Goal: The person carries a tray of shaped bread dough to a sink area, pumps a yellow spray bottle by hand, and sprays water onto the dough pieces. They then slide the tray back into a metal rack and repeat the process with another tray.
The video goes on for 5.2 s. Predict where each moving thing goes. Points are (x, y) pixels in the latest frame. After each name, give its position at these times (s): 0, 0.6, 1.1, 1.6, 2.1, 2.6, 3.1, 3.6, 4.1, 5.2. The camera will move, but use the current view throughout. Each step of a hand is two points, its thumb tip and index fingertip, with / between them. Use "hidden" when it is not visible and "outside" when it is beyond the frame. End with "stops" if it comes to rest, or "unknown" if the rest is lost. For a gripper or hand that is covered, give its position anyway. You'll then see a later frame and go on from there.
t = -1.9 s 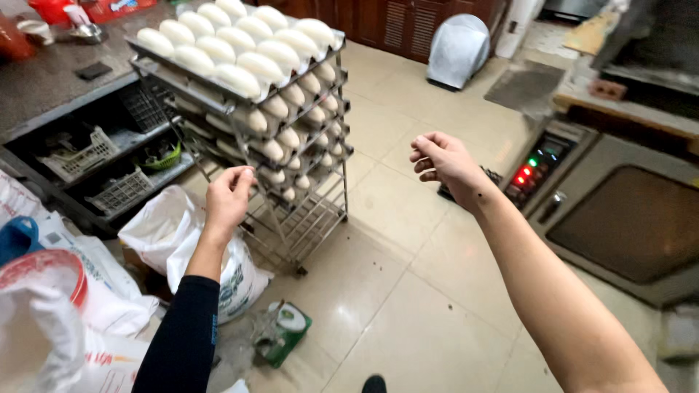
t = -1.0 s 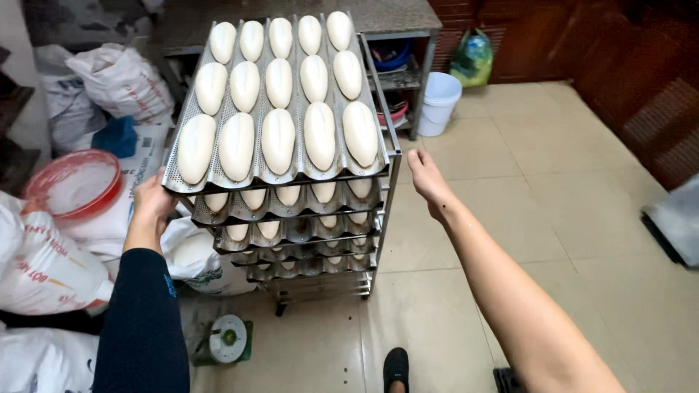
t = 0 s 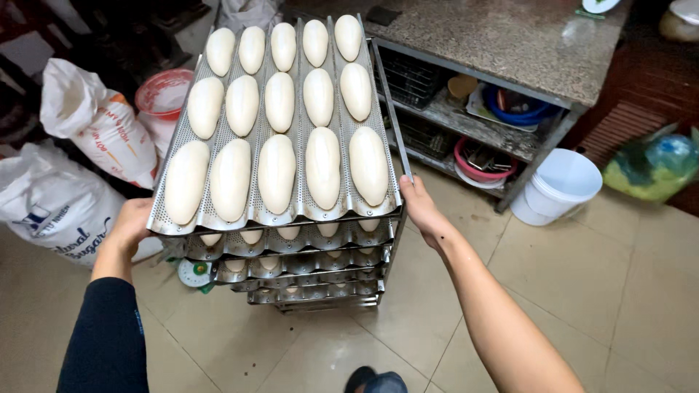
wheeled metal tray rack: (300, 240) (335, 226) (354, 206) (350, 210) (354, 202) (354, 202) (354, 202) (354, 202) hidden hidden
perforated metal tray of dough: (280, 120) (263, 121) (250, 116) (235, 124) (243, 120) (237, 122) (245, 108) (398, 58) outside outside
stained perforated metal tray of dough: (289, 235) (308, 231) (318, 215) (307, 216) (300, 216) (300, 216) (300, 216) (300, 216) hidden hidden
left hand: (165, 202)/(171, 207) (166, 250)/(164, 265) (186, 253)/(198, 282) (183, 258)/(195, 288) (169, 235)/(170, 250) (149, 230)/(173, 238) (139, 211)/(161, 225) (278, 113)/(284, 135) (568, 112)/(552, 140) outside
right hand: (405, 178)/(398, 180) (397, 131)/(383, 141) (380, 100)/(366, 107) (365, 103)/(352, 112) (364, 66)/(354, 79) (341, 56)/(325, 99) (364, 43)/(335, 93) (559, 64)/(487, 91) outside unknown

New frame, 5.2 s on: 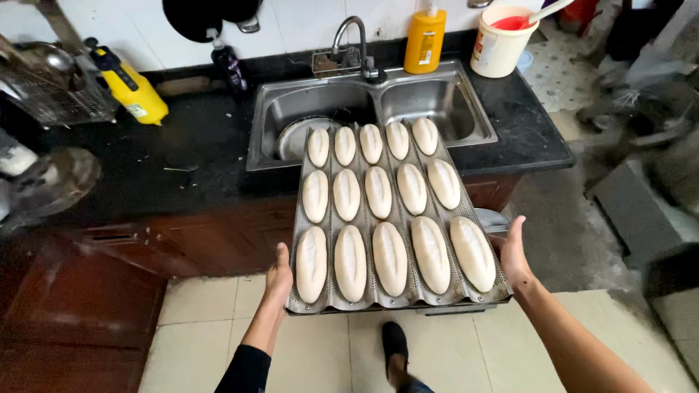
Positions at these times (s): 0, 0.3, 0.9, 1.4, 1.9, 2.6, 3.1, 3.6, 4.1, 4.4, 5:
perforated metal tray of dough: (380, 205) (380, 178) (385, 167) (352, 149) stops
yellow pump spray bottle: (131, 90) (131, 90) (131, 90) (131, 90) (131, 90) (90, 96) (114, 112) (145, 148) (145, 145) (144, 139) (150, 143)
left hand: (282, 245)/(292, 259) (296, 213)/(302, 225) (308, 207)/(313, 220) (242, 201)/(250, 210) (44, 210)/(54, 208) outside (11, 151)/(26, 150) (78, 86)/(81, 79) (117, 58)/(112, 73) (113, 36)/(107, 60) (135, 72)/(133, 90)
right hand: (519, 217)/(468, 235) (496, 186)/(457, 205) (487, 178)/(457, 200) (407, 103)/(399, 113) (120, 99)/(131, 99) (57, 72)/(75, 76) (81, 79)/(89, 89) (130, 128)/(133, 135) (127, 125)/(139, 136) (129, 123)/(141, 135) (123, 118)/(132, 127)

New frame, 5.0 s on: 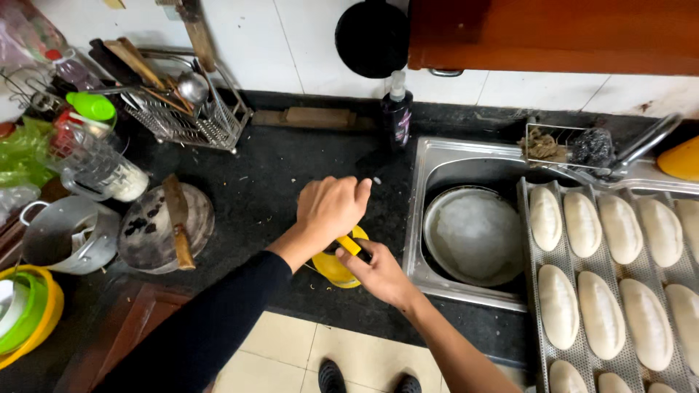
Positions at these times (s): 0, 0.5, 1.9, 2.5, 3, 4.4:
yellow pump spray bottle: (341, 257) (340, 250) (334, 251) (338, 250) (334, 252) outside
left hand: (369, 180)/(351, 199) (376, 127)/(341, 163) (364, 161)/(340, 193) (369, 114)/(341, 159) (367, 166)/(346, 161) (599, 280)/(592, 265)
right hand: (339, 254)/(338, 254) (339, 248)/(339, 251) (335, 253)/(337, 256) (338, 244)/(338, 252) (333, 256)/(338, 258) outside

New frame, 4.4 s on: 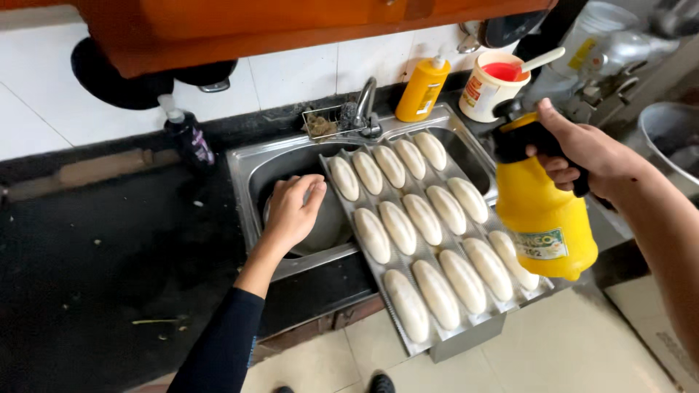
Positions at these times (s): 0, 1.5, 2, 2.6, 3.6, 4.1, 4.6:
yellow pump spray bottle: (541, 202) (504, 300) (619, 378) (576, 296) (315, 205) (151, 211) (149, 222)
left hand: (321, 188)/(320, 181) (359, 288)/(356, 269) (366, 326)/(364, 305) (346, 317)/(340, 294) (183, 267)/(176, 250) (51, 279)/(48, 264) (111, 254)/(117, 243)
right hand: (544, 101)/(535, 153) (551, 225)/(538, 262) (647, 310)/(625, 346) (620, 212)/(592, 266) (280, 144)/(290, 172) (109, 196)/(119, 199) (119, 209)/(137, 205)

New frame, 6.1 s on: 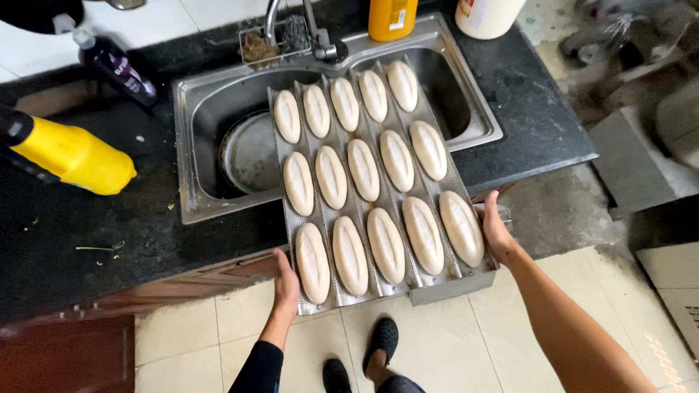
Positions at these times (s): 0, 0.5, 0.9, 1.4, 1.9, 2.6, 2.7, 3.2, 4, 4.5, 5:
perforated metal tray of dough: (365, 177) (402, 211) outside outside hidden hidden hidden hidden hidden hidden hidden
left hand: (278, 253)/(283, 252) (270, 252)/(282, 250) (425, 299)/(434, 301) outside unknown
right hand: (492, 192)/(457, 208) (580, 292)/(509, 282) outside unknown

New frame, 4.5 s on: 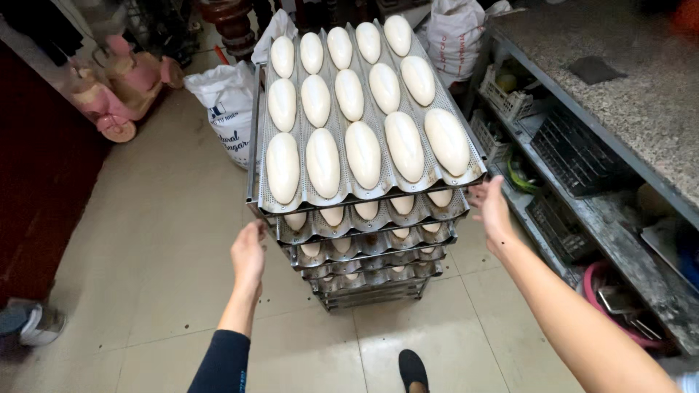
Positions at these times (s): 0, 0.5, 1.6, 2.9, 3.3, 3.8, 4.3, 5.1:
stained perforated metal tray of dough: (368, 212) (360, 196) (408, 308) hidden hidden hidden hidden hidden
left hand: (251, 226)/(262, 222) (257, 216)/(268, 230) (252, 373)/(283, 376) outside unknown
right hand: (498, 178)/(476, 183) (469, 177)/(467, 191) (617, 382)/(544, 380) unknown

